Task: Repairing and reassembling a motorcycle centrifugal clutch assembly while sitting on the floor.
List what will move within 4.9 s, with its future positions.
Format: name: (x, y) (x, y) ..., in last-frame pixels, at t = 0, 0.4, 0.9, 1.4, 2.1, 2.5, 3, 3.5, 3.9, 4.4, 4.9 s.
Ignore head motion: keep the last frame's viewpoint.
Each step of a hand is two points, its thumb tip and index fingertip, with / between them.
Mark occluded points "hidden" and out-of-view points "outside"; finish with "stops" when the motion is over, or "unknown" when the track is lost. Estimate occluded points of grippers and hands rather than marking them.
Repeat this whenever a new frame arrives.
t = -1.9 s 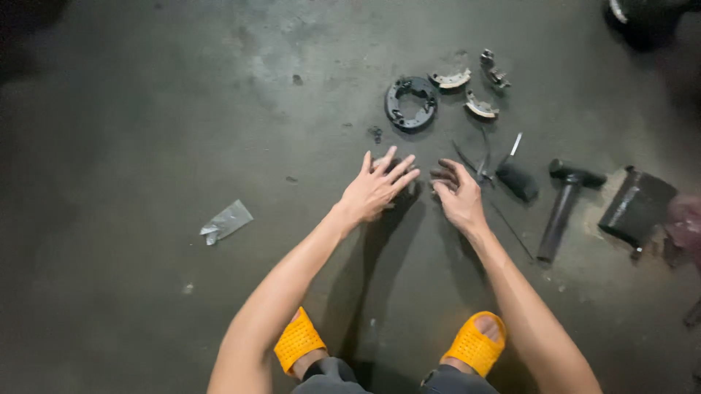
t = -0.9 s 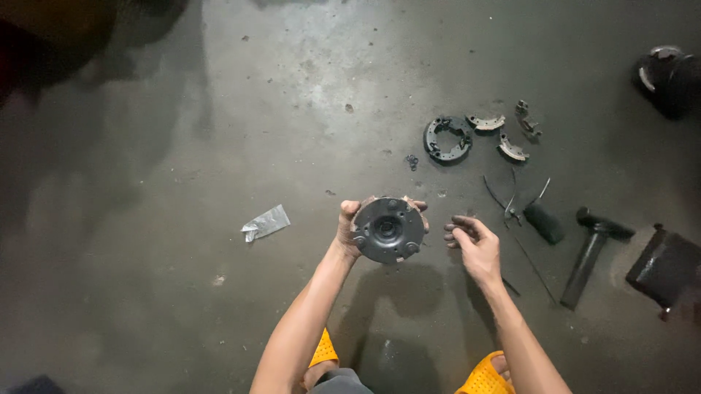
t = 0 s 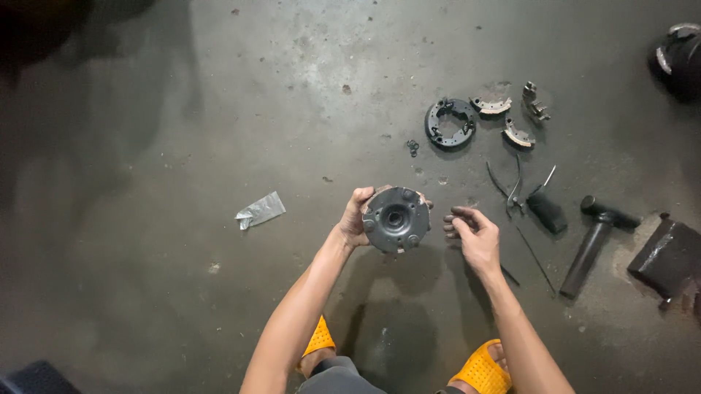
round centrifugal clutch assembly with hub: (395, 219) (412, 213) (422, 201) (417, 202) (420, 205) (423, 197) stops
left hand: (371, 179)/(378, 200) (418, 239)/(422, 193) (408, 229)/(407, 173) (418, 235)/(402, 186) (404, 215)/(396, 194) (393, 166)/(396, 159) (413, 165)/(411, 156) (385, 201)/(379, 191) (399, 214)/(400, 208) (399, 216)/(395, 217) (391, 198)/(387, 190)
right hand: (456, 220)/(455, 210) (455, 222)/(454, 212) (462, 214)/(462, 202) (431, 196)/(441, 184) (433, 158)/(438, 149) (411, 171)/(417, 168) (448, 190)/(448, 184) (417, 187)/(422, 182) (424, 181)/(424, 176) (411, 159)/(413, 154) (444, 218)/(441, 215)

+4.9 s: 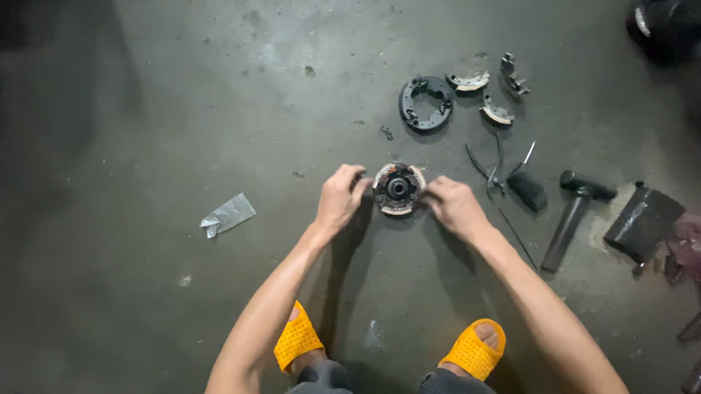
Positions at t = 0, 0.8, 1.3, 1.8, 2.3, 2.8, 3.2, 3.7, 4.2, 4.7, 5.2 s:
round centrifugal clutch assembly with hub: (399, 188) (399, 188) (399, 188) (399, 188) (399, 188) (399, 188) (399, 188) (399, 188) (399, 188) (404, 174) (406, 172)
metal pliers: (490, 173) (490, 173) (490, 172) (501, 153) (431, 181) (433, 183) (427, 177) (425, 177) (435, 165) (437, 186) (427, 205)
small black circlip: hidden hidden (384, 134) (413, 142) (416, 155) (416, 156) (412, 153) (407, 156) (413, 172) hidden hidden
left hand: (370, 181)/(365, 173) (382, 137)/(376, 129) (378, 133)/(372, 127) (412, 147)/(412, 136) (415, 162)/(415, 158) (414, 163)/(415, 161) (411, 159)/(412, 157) (408, 160)/(407, 160) (413, 174)/(411, 170) (394, 147)/(393, 148) (404, 149)/(399, 149)
right hand: (428, 198)/(425, 195) (438, 209)/(437, 194) (483, 183)/(497, 168) (492, 152)/(473, 163) (426, 186)/(428, 204) (424, 186)/(429, 203) (421, 183)/(427, 199) (425, 181)/(425, 201) (410, 175)/(413, 182) (436, 189)/(426, 204) (433, 214)/(424, 213)

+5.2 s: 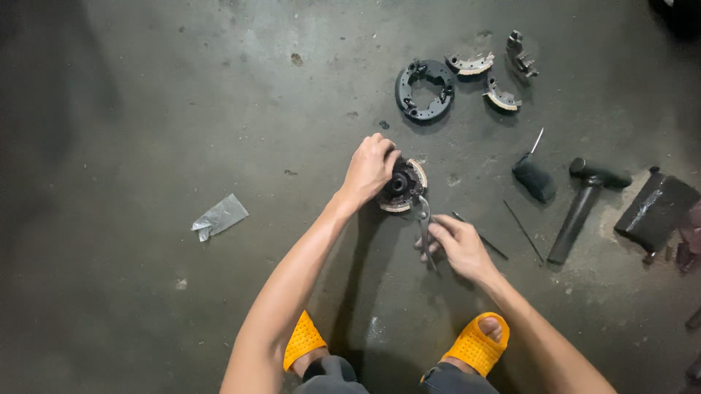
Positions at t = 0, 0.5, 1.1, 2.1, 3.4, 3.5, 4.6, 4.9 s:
metal pliers: (425, 222) (423, 185) (431, 185) (431, 179) (501, 158) (487, 164) (458, 175) (427, 169)
small black circlip: hidden hidden hidden hidden hidden hidden (391, 120) (399, 136)
left hand: (399, 154)/(393, 152) (399, 169)/(404, 156) (405, 177)/(410, 163) (404, 176)/(410, 165) (387, 131)/(385, 120) (384, 127)/(381, 114) (392, 117)/(390, 110) (396, 143)/(395, 129)
right hand: (430, 227)/(421, 223) (432, 171)/(429, 178) (434, 173)/(436, 184) (434, 171)/(440, 193) (479, 167)/(472, 165) (468, 172)/(464, 171) (455, 181)/(440, 200) (427, 177)/(419, 197)

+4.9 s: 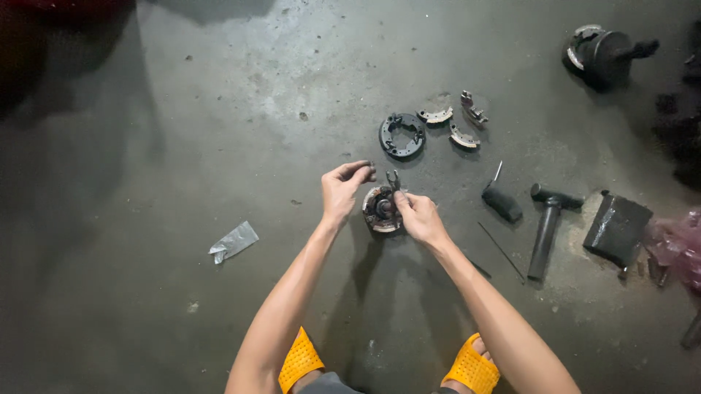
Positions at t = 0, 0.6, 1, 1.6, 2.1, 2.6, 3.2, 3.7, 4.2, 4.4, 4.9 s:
metal pliers: (396, 190) (407, 170) (431, 161) (395, 187) (396, 191) (394, 190) (413, 196) (426, 178) (428, 184) (423, 188) (419, 188)
small black circlip: (371, 166) (392, 172) (381, 165) (384, 173) (386, 177) (383, 176) hidden hidden hidden hidden hidden
left hand: (369, 170)/(368, 162) (390, 178)/(390, 173) (379, 170)/(378, 164) (383, 179)/(383, 175) (385, 183)/(385, 179) (384, 181)/(383, 178) (368, 192)/(367, 192) (374, 196)/(368, 185) (381, 178)/(380, 177) (384, 183)/(381, 184) (385, 186)/(383, 188)
right hand: (397, 195)/(395, 216) (394, 180)/(397, 186) (422, 168)/(420, 185) (392, 195)/(395, 211) (395, 197)/(394, 209) (395, 192)/(396, 213) (410, 200)/(407, 213) (423, 180)/(419, 194) (417, 189)/(426, 206) (415, 193)/(426, 211) (414, 193)/(423, 210)

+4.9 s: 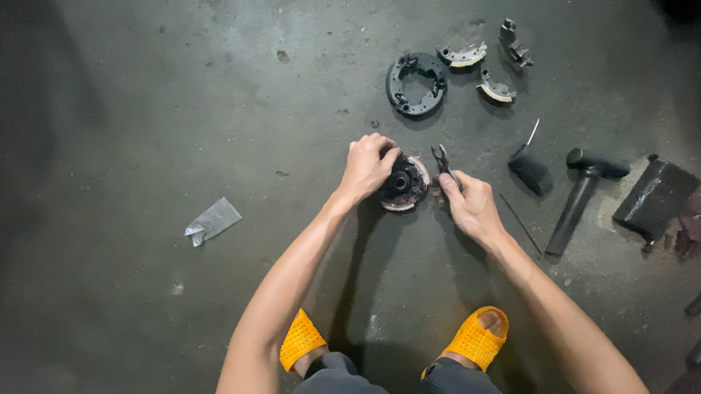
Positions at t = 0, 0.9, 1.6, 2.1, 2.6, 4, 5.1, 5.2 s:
round centrifugal clutch assembly with hub: (402, 183) (416, 192) (418, 194) (417, 193) (418, 188) (408, 178) stops
metal pliers: (446, 170) (434, 187) (438, 186) (438, 182) (449, 165) (460, 166) (420, 175) (426, 181)
small black circlip: (375, 124) (375, 124) (375, 124) (375, 124) (375, 124) hidden (419, 176) (422, 182)
left hand: (397, 151)/(394, 151) (410, 178)/(416, 163) (413, 178)/(418, 165) (412, 176)/(417, 165) (417, 217)/(403, 156) (375, 105)/(378, 107) (408, 168)/(409, 163) (415, 172)/(416, 167)
right hand: (439, 177)/(447, 200) (439, 175)/(438, 184) (439, 170)/(442, 193) (440, 170)/(445, 188) (447, 152)/(446, 167) (451, 177)/(447, 180) (422, 188)/(419, 202) (426, 193)/(421, 199)

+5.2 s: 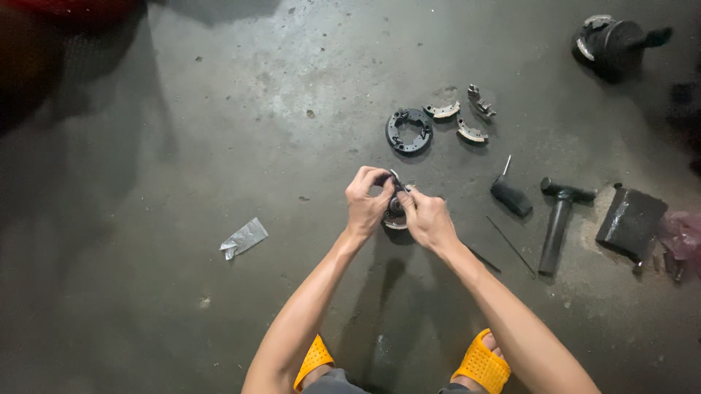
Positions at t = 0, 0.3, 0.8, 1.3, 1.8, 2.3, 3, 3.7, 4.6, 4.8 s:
round centrifugal clutch assembly with hub: (396, 206) (396, 206) (396, 206) (389, 202) (390, 203) (397, 211) (403, 214) (407, 216) stops
metal pliers: (401, 187) (402, 186) (413, 214) (420, 176) (414, 192) (419, 199) stops
left hand: (391, 180)/(391, 174) (392, 177)/(392, 174) (385, 194)/(387, 191) (372, 215)/(371, 216) (375, 191)/(374, 192) (382, 182)/(383, 184) (392, 200)/(393, 189) (396, 201)/(398, 190) stops
right hand: (400, 193)/(401, 205) (403, 190)/(399, 194) (413, 220)/(408, 228) (421, 185)/(422, 196) (419, 196)/(414, 211) (417, 198)/(421, 221) (412, 190)/(420, 197) (408, 191)/(417, 203) stops

